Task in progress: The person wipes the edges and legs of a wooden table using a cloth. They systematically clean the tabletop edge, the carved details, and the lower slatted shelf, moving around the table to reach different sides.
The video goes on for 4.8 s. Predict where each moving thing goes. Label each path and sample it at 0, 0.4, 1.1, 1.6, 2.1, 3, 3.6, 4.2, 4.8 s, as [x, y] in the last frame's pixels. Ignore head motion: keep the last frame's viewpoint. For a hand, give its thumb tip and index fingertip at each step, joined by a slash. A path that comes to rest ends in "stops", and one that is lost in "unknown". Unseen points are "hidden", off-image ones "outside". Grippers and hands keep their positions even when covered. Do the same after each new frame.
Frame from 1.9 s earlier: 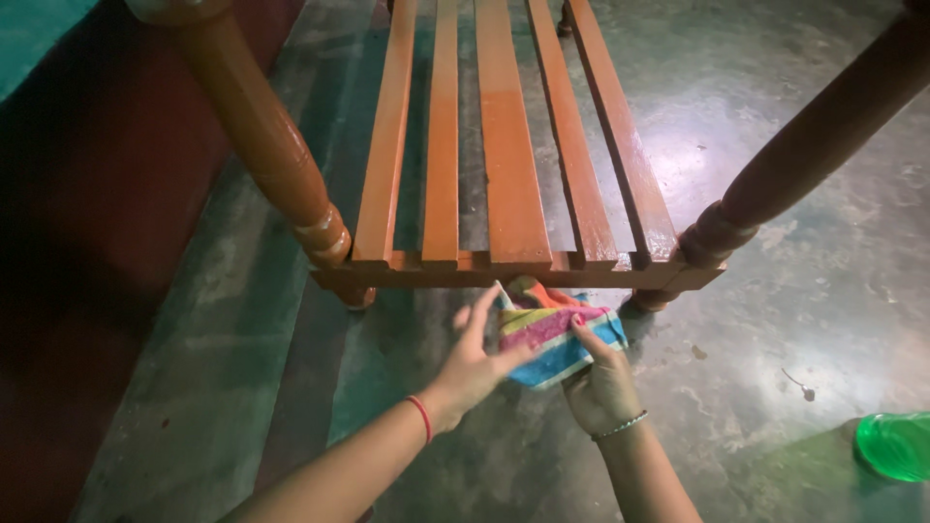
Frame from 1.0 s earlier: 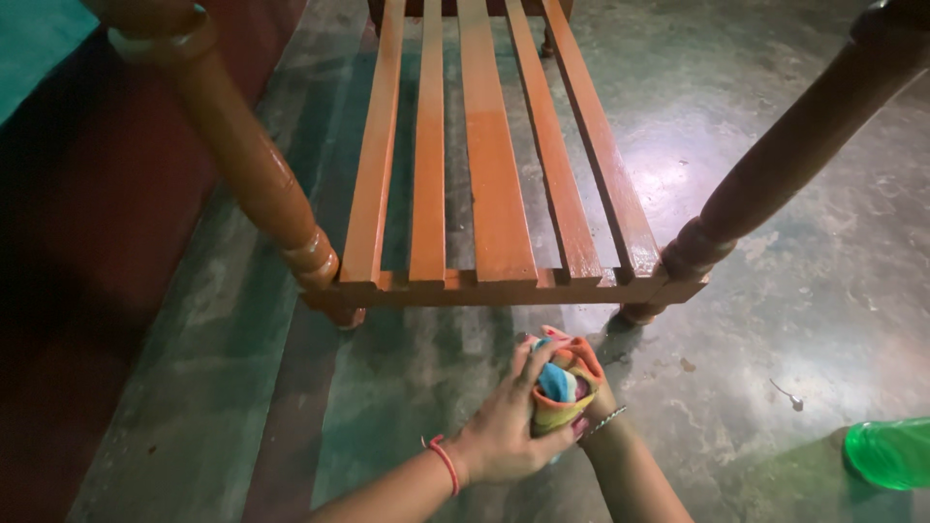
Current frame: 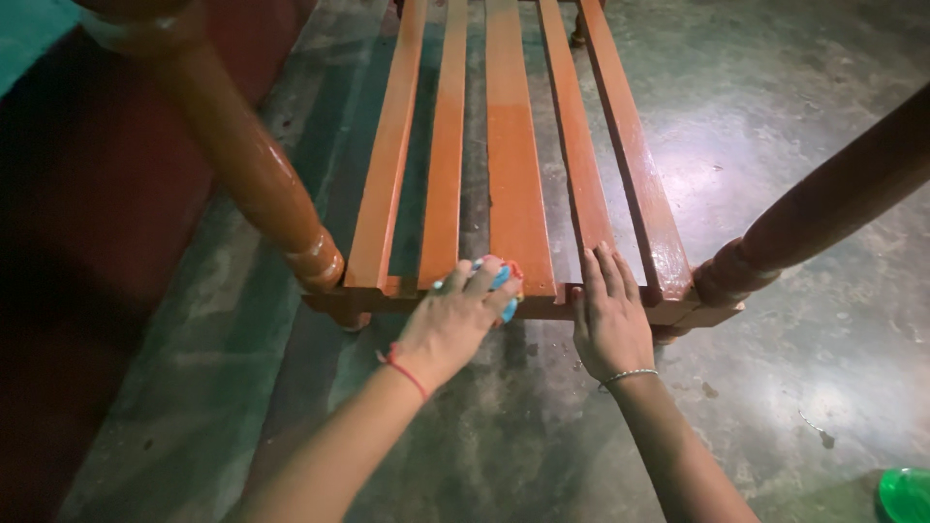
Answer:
multicolored striped cloth: [490, 286] [510, 303] [502, 321] [399, 314] [435, 305] [468, 295] [443, 260] [456, 193] [450, 278]
left hand: [494, 318]/[517, 278] [536, 343]/[554, 316] [517, 367]/[552, 343] [405, 355]/[426, 336] [448, 349]/[462, 332] [471, 328]/[491, 267] [474, 289]/[464, 237] [470, 208]/[461, 173] [458, 307]/[458, 266]
right hand: [581, 295]/[592, 253] [575, 303]/[590, 254] [580, 308]/[593, 253] [576, 299]/[593, 252] [575, 301]/[589, 253] [534, 335]/[529, 258] [539, 337]/[531, 260] [543, 339]/[529, 265] [530, 341]/[530, 270]

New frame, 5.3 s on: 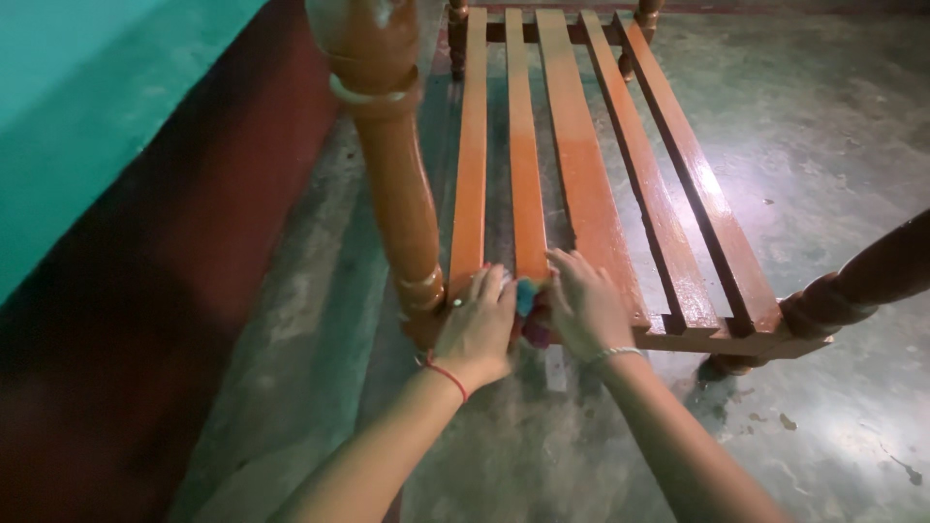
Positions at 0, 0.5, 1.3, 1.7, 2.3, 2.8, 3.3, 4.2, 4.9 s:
multicolored striped cloth: [523, 308] [516, 333] [492, 379] [532, 343] [400, 340] [506, 298] [506, 208] [519, 268] [455, 324]
left hand: [511, 332]/[518, 278] [498, 340]/[497, 323] [495, 388]/[508, 358] [531, 354]/[579, 340] [394, 356]/[429, 335] [490, 293]/[484, 250] [489, 201]/[486, 194] [505, 291]/[501, 270] [449, 356]/[473, 339]
right hand: [557, 283]/[555, 263] [541, 293]/[537, 263] [550, 292]/[542, 265] [568, 289]/[543, 268] [557, 297]/[543, 270] [559, 309]/[546, 277] [556, 307]/[546, 273] [553, 309]/[547, 273] [561, 329]/[556, 275]

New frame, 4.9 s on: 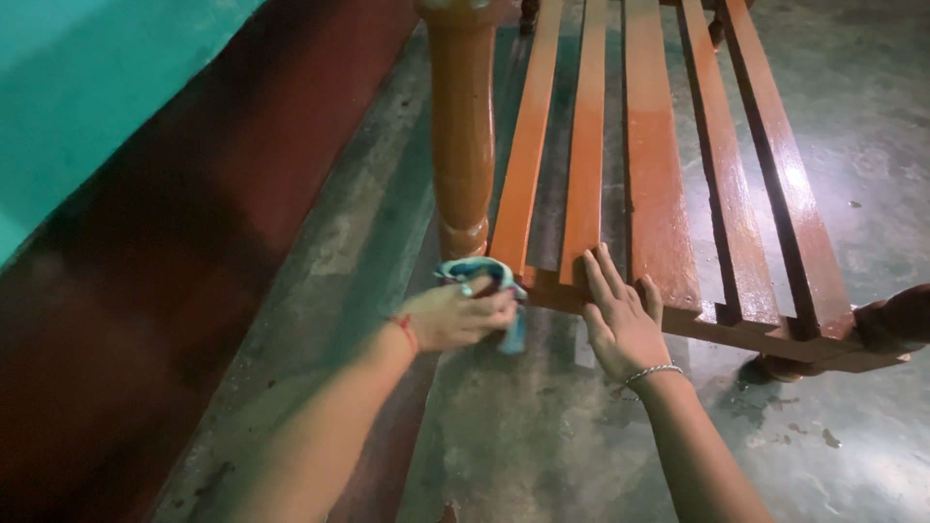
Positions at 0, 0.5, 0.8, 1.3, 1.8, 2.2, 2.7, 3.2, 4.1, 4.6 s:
multicolored striped cloth: [484, 291] [425, 313] [539, 377] [582, 395] [613, 389] [722, 387] [669, 360] [547, 331] [465, 331] [482, 246]
left hand: [474, 320]/[499, 307] [442, 355]/[461, 344] [519, 377]/[566, 370] [582, 426]/[574, 336] [580, 421]/[604, 404] [524, 327]/[550, 270] [493, 335]/[534, 266] [456, 320]/[492, 282] [426, 283]/[413, 265] [431, 202]/[494, 202]
right hand: [589, 309]/[592, 254] [537, 397]/[561, 336] [559, 401]/[562, 366] [611, 412]/[601, 391] [628, 407]/[614, 356] [741, 385]/[741, 371] [676, 353]/[696, 338] [563, 332]/[568, 319] [487, 341]/[473, 299] [513, 260]/[530, 198]

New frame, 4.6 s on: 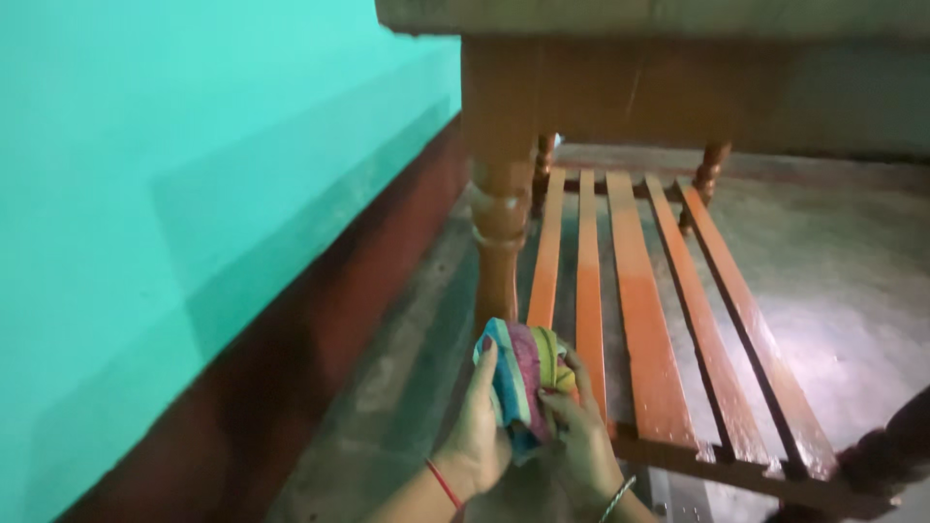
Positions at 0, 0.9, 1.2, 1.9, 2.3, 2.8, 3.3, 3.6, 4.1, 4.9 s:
multicolored striped cloth: [523, 381] [620, 86] [611, 112] [477, 73] [472, 195] [452, 128] [461, 198] [474, 241] [468, 213] [461, 146]
left hand: [486, 347]/[531, 346] [626, 148]/[636, 73] [640, 152]/[695, 98] [517, 132]/[493, 44] [488, 226]/[483, 181] [437, 97]/[435, 61] [437, 164]/[475, 164] [450, 229]/[458, 212] [478, 245]/[457, 168] [452, 158]/[478, 153]
right hand: [548, 393]/[556, 343] outside outside outside [812, 6]/outside [575, 42]/outside [578, 50]/outside [588, 53]/outside [561, 190]/[541, 171] [569, 190]/[515, 185]

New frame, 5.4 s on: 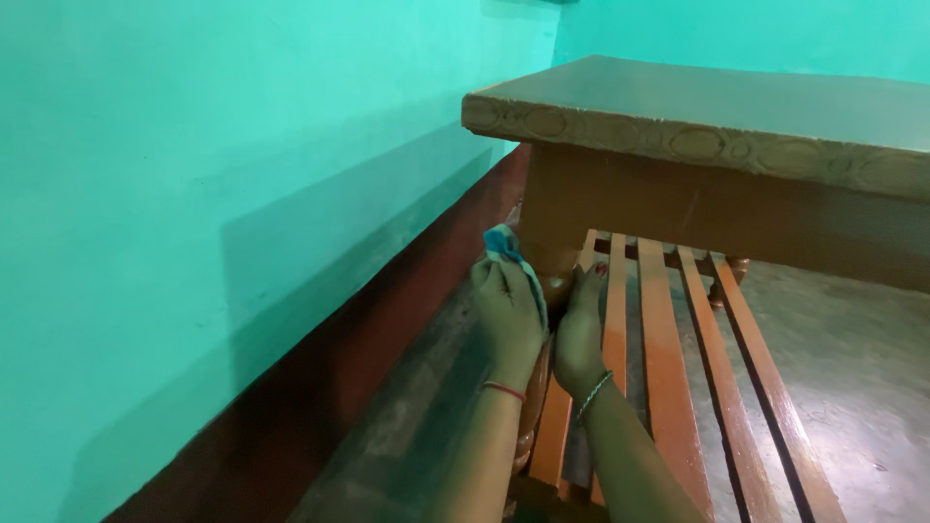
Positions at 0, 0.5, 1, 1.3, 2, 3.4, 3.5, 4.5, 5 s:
multicolored striped cloth: [514, 261] [551, 302] [547, 269] [603, 287] [545, 233] [612, 340] [663, 313] [569, 327] [560, 355]
left hand: [507, 258]/[518, 257] [566, 340]/[555, 313] [561, 298]/[577, 257] [613, 321]/[634, 293] [533, 283]/[551, 228] [550, 318]/[520, 275] [540, 309]/[529, 281] [506, 310]/[522, 292] [497, 300]/[527, 290]
right hand: [602, 265]/[553, 249] [614, 262]/[539, 260] [615, 266]/[547, 251] [619, 267]/[554, 256] [622, 264]/[544, 247] [623, 329]/[635, 312] [648, 303]/[721, 286] [596, 260]/[562, 281] [548, 351]/[594, 318]

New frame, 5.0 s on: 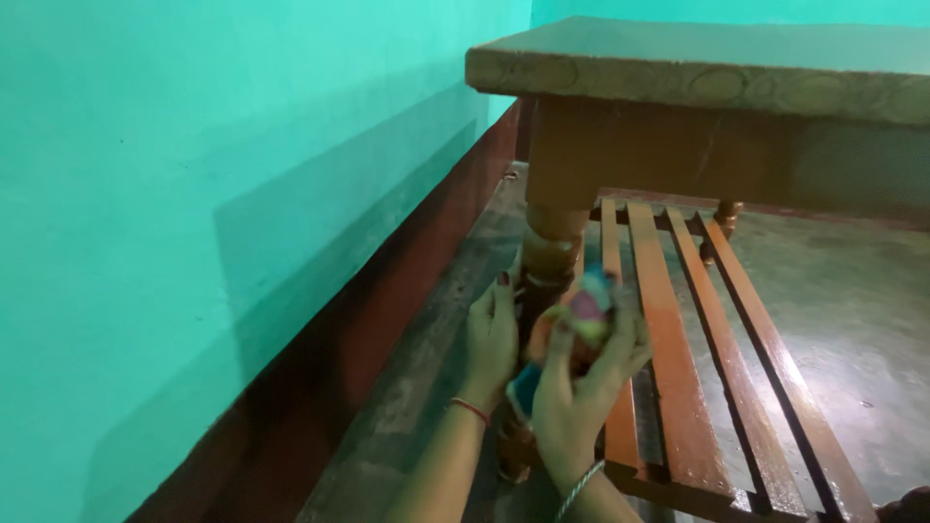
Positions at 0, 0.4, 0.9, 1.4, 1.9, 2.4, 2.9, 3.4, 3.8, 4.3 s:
multicolored striped cloth: [573, 331] [565, 328] [568, 305] [567, 376] [510, 305] [553, 291] [537, 334] [518, 313] [538, 352] [509, 382]
left hand: [503, 277]/[532, 265] [515, 274]/[529, 254] [526, 281]/[527, 264] [518, 340]/[534, 314] [528, 307]/[498, 279] [584, 296]/[520, 249] [559, 359]/[513, 307] [502, 300]/[489, 262] [518, 305]/[532, 329] [508, 367]/[498, 351]
right hand: [560, 328]/[606, 290] [598, 252]/[580, 267] [562, 315]/[599, 281] [599, 362]/[594, 328] [615, 300]/[597, 273] [630, 294]/[559, 286] [621, 296]/[554, 283] [605, 298]/[552, 280] [597, 308]/[550, 286] [600, 304]/[551, 290]

